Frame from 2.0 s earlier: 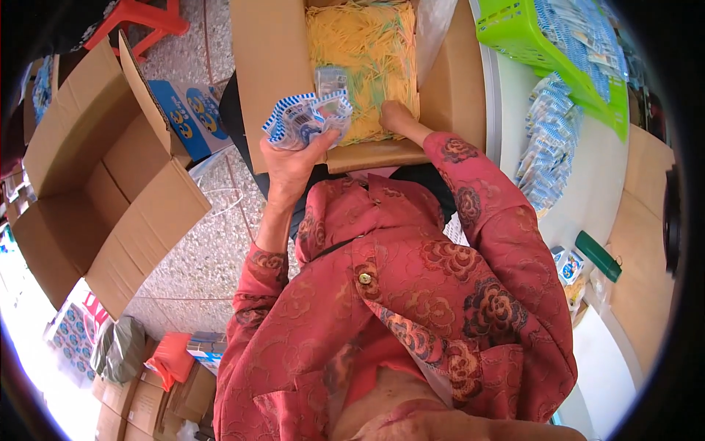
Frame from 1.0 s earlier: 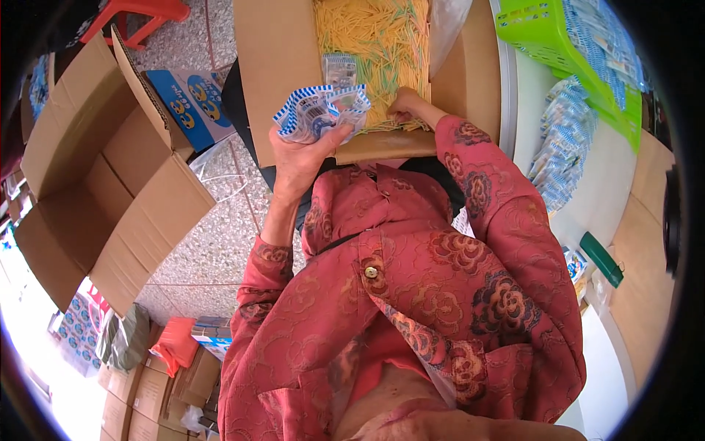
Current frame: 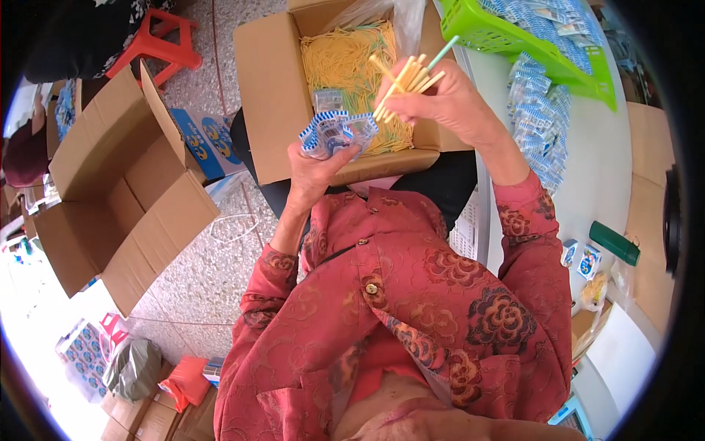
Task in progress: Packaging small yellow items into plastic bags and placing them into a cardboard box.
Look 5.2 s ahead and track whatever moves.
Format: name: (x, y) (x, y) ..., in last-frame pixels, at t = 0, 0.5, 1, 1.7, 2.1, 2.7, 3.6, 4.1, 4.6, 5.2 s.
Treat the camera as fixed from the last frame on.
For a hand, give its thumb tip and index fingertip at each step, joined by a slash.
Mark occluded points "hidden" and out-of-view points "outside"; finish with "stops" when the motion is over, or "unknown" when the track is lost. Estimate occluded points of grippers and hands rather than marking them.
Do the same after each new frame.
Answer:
stack of blue-striped plastic bags: (323, 135) (329, 131) (326, 116) (325, 113) (322, 117) (319, 116) (317, 104) (311, 112) (302, 119) (309, 117)
clear blue-striped plastic bag: (360, 132) (364, 132) (366, 119) (371, 118) (367, 124) (367, 120) (412, 76) outside outside outside
bunch of yellow sticks: (403, 86) (380, 100) (366, 96) (371, 92) (369, 91) (364, 95) (412, 87) outside outside hidden
left hand: (354, 149)/(344, 129) (359, 142)/(355, 127) (364, 128)/(356, 109) (369, 129)/(358, 103) (366, 128)/(355, 106) (364, 133)/(352, 102) (337, 106)/(342, 94) (328, 112)/(334, 104) (319, 120)/(324, 112) (325, 119)/(328, 111)
right hand: (389, 104)/(383, 100) (368, 121)/(370, 112) (374, 99)/(365, 90) (383, 67)/(364, 40) (355, 93)/(354, 82) (392, 87)/(376, 74) (434, 62)/(423, 56) outside outside outside

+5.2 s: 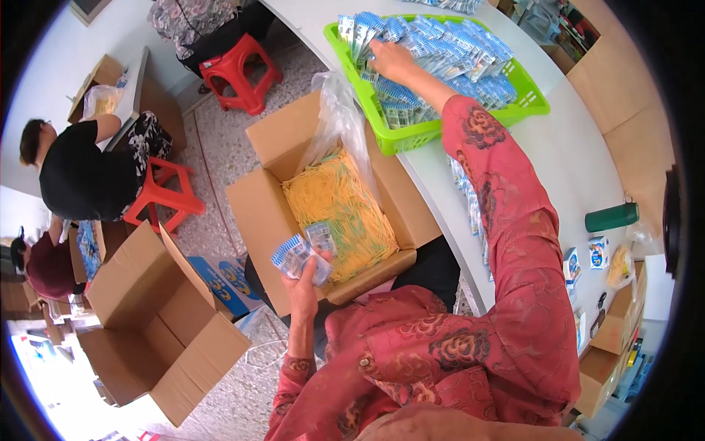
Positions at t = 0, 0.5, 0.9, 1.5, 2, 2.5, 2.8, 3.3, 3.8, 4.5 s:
stack of blue-striped plastic bags: (300, 260) (303, 262) (306, 246) (304, 260) (303, 264) (303, 263) (306, 263) (302, 266) (286, 264) (300, 269)
left hand: (311, 259)/(313, 251) (315, 261)/(315, 254) (327, 249)/(321, 239) (325, 263)/(322, 250) (327, 269)/(324, 254) (329, 267)/(326, 255) (332, 270)/(327, 257) (330, 270)/(316, 255) (315, 266)/(301, 251) (323, 268)/(315, 257)
right hand: (374, 63)/(375, 52) (370, 69)/(368, 64) (328, 210)/(328, 192) (329, 245)/(338, 234) (329, 252)/(332, 242) (331, 256)/(334, 243) (334, 258)/(329, 246) (344, 262)/(332, 250) (313, 260)/(309, 248) (325, 264)/(319, 261)

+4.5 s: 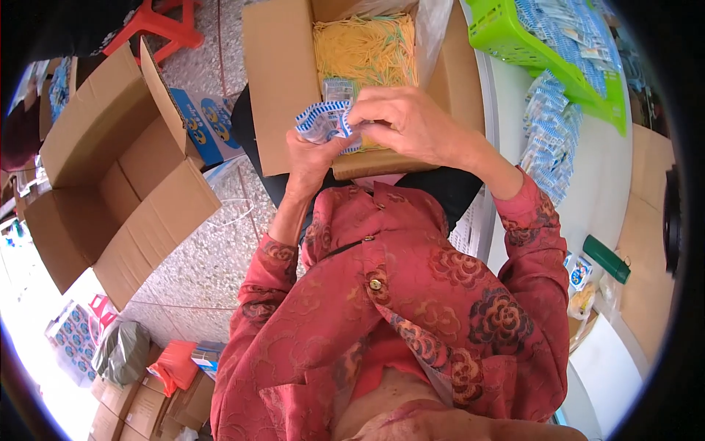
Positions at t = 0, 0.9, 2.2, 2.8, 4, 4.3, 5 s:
stack of blue-striped plastic bags: (319, 122) (282, 137) (294, 141) (337, 133) (342, 123) (338, 117) (338, 113)
clear blue-striped plastic bag: (349, 129) (315, 134) (330, 139) (372, 138) (384, 138) (387, 133) (392, 124)
bunch of yellow sticks: hidden hidden (375, 139) (420, 111) (396, 113) (386, 102) (393, 107)
left hand: (350, 132)/(344, 115) (318, 144)/(300, 120) (333, 152)/(317, 125) (370, 152)/(363, 128) (383, 141)/(376, 117) (382, 139)/(373, 112) (379, 135)/(370, 106)
right hand: (365, 127)/(358, 121) (358, 135)/(370, 135) (372, 148)/(375, 147) (409, 130)/(405, 122) (415, 106)/(393, 96) (422, 104)/(402, 92) (421, 109)/(411, 99)

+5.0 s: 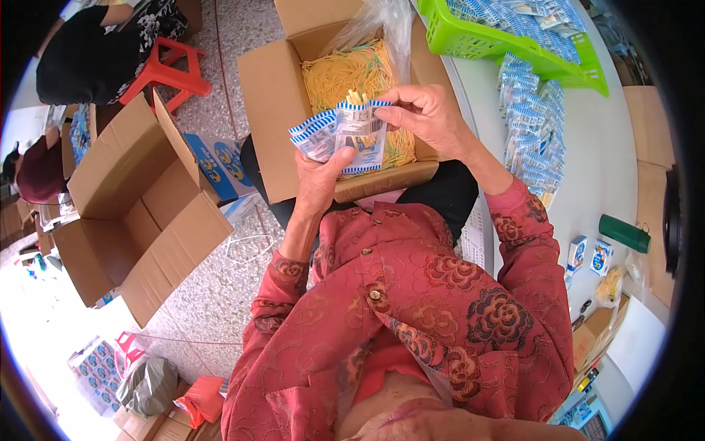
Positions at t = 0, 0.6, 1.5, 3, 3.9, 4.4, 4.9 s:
stack of blue-striped plastic bags: (315, 136) (307, 137) (316, 133) (310, 146) (323, 139) (310, 140) (311, 150)
clear blue-striped plastic bag: (361, 137) (368, 115) (376, 118) outside hidden hidden hidden
bunch of yellow sticks: (359, 121) (364, 121) (371, 124) outside hidden hidden hidden
left hand: (352, 149)/(343, 126) (339, 141)/(330, 124) (348, 144)/(338, 125) (329, 149)/(319, 136) (354, 150)/(350, 136) (344, 150)/(340, 131) (348, 161)/(341, 137)
right hand: (380, 118)/(372, 112) (391, 101)/(388, 100) (372, 114)/(372, 108) outside (343, 138)/(368, 124) (348, 128)/(353, 122) (350, 136)/(353, 127)

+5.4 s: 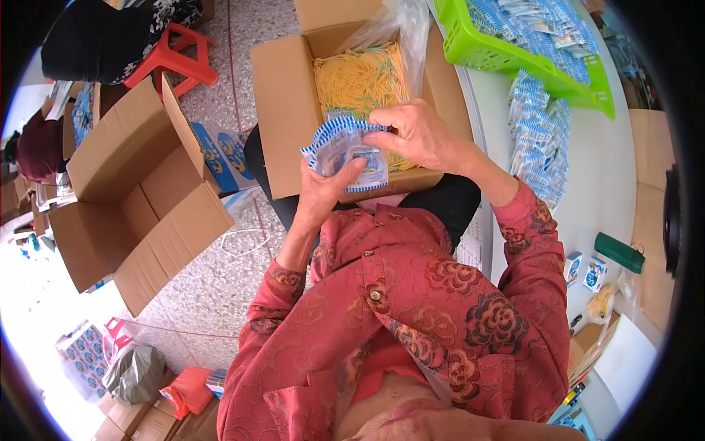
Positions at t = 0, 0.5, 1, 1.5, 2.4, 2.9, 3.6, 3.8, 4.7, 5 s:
stack of blue-striped plastic bags: (327, 148) (322, 152) (302, 143) (284, 154) (288, 152) (289, 154) (302, 156) (309, 158) (329, 149) (331, 148)
clear blue-striped plastic bag: (363, 158) (365, 154) (341, 144) (319, 151) (323, 150) (323, 152) (337, 157) (344, 157) (362, 160) (365, 164)
bunch of green sticks: hidden hidden hidden hidden hidden hidden (368, 114) (371, 101) (381, 121) (388, 128)
left hand: (361, 160)/(354, 137) (355, 165)/(341, 141) (339, 155)/(321, 132) (316, 159)/(300, 141) (320, 156)/(302, 141) (319, 158)/(302, 143) (330, 162)/(318, 148) (334, 165)/(320, 147) (358, 160)/(348, 142) (361, 162)/(349, 141)
right hand: (370, 144)/(379, 132) (383, 148)/(373, 129) (367, 107)/(369, 109) (379, 134)/(379, 136) (353, 130)/(360, 129) (353, 130)/(358, 127) (364, 116)/(366, 118) (369, 100)/(369, 103) (375, 130)/(377, 126) (381, 138)/(379, 129)

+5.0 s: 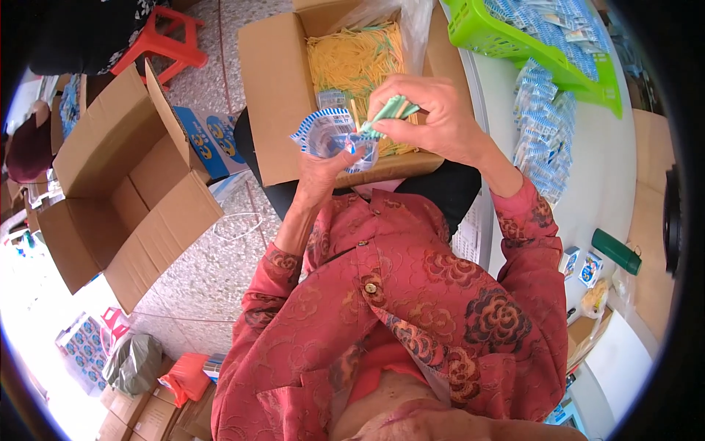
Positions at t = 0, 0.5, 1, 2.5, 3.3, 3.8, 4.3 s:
stack of blue-striped plastic bags: (325, 133) (331, 138) (337, 140) (338, 148) (335, 138) (326, 134) (329, 131)
clear blue-striped plastic bag: (362, 151) (370, 160) (372, 155) (376, 159) (375, 153) (369, 145) (385, 129)
bunch of green sticks: (389, 115) (400, 120) (390, 120) (392, 118) (372, 129) (367, 118) (379, 111)
left hand: (358, 149)/(345, 125) (364, 157)/(354, 132) (364, 156)/(358, 133) (366, 162)/(362, 143) (369, 156)/(360, 121) (367, 153)/(358, 119) (361, 139)/(356, 116)
right hand: (381, 126)/(379, 116) (395, 131)/(391, 120) (388, 131)/(383, 123) (387, 131)/(383, 122) (369, 157)/(347, 105) (394, 123)/(384, 111) (416, 114)/(411, 112)

